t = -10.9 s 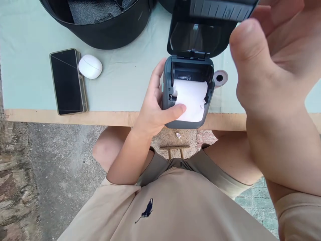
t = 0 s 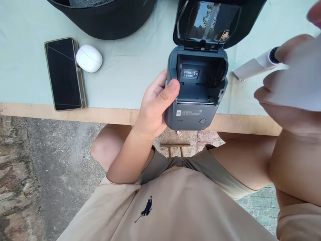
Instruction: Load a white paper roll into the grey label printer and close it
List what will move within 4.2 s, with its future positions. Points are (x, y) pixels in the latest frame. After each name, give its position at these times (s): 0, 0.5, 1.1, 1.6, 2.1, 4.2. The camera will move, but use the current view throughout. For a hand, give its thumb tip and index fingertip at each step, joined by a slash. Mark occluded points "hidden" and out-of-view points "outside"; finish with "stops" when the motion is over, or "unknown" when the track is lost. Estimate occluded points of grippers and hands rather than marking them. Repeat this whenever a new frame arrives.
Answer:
thin white paper roll with wide black core: (265, 61) (265, 61) (269, 59) (264, 66) hidden (203, 93)
left hand: (177, 76)/(193, 66) (179, 73)/(198, 59) (180, 70)/(198, 63) (177, 73)/(197, 62) (185, 80)/(198, 69) (191, 114)/(187, 63)

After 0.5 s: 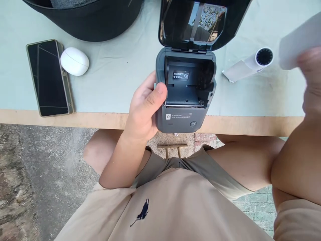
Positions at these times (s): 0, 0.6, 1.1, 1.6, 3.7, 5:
thin white paper roll with wide black core: (258, 62) (252, 65) (242, 73) hidden (188, 99) (187, 121)
left hand: (163, 78)/(182, 64) (164, 76)/(184, 68) (161, 78)/(182, 67) (170, 86)/(184, 73) (180, 119)/(174, 67) (152, 75)/(179, 68)

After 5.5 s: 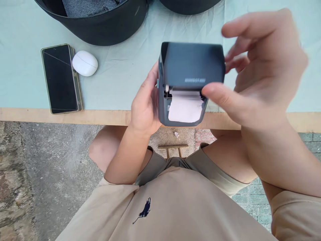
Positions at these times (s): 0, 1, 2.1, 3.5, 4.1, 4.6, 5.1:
thick white paper roll with small core: (289, 49) (289, 49) (289, 49) hidden (182, 81) (183, 85) (190, 92)
thin white paper roll with wide black core: (186, 107) (248, 44) (220, 68) stops
left hand: (156, 70)/(178, 60) (166, 76)/(179, 53) (162, 74)/(181, 60) (168, 75)/(182, 61) (169, 78)/(178, 57) (184, 93)/(177, 65) (186, 110)/(174, 57)
right hand: (208, 86)/(220, 34) (243, 55)/(233, 32) unknown

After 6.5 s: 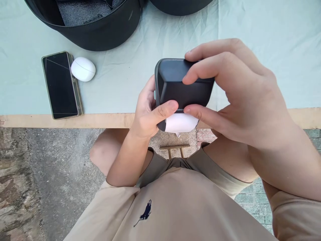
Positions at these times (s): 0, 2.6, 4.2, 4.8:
thick white paper roll with small core: (181, 122) (272, 49) hidden hidden
thin white paper roll with wide black core: (217, 68) (217, 68) (239, 52) (185, 80)
left hand: (179, 111)/(177, 86) (163, 76)/(179, 68) (164, 80)/(176, 68) (167, 84)/(174, 70)
right hand: (194, 105)/(186, 84) (233, 68)/(252, 48) unknown

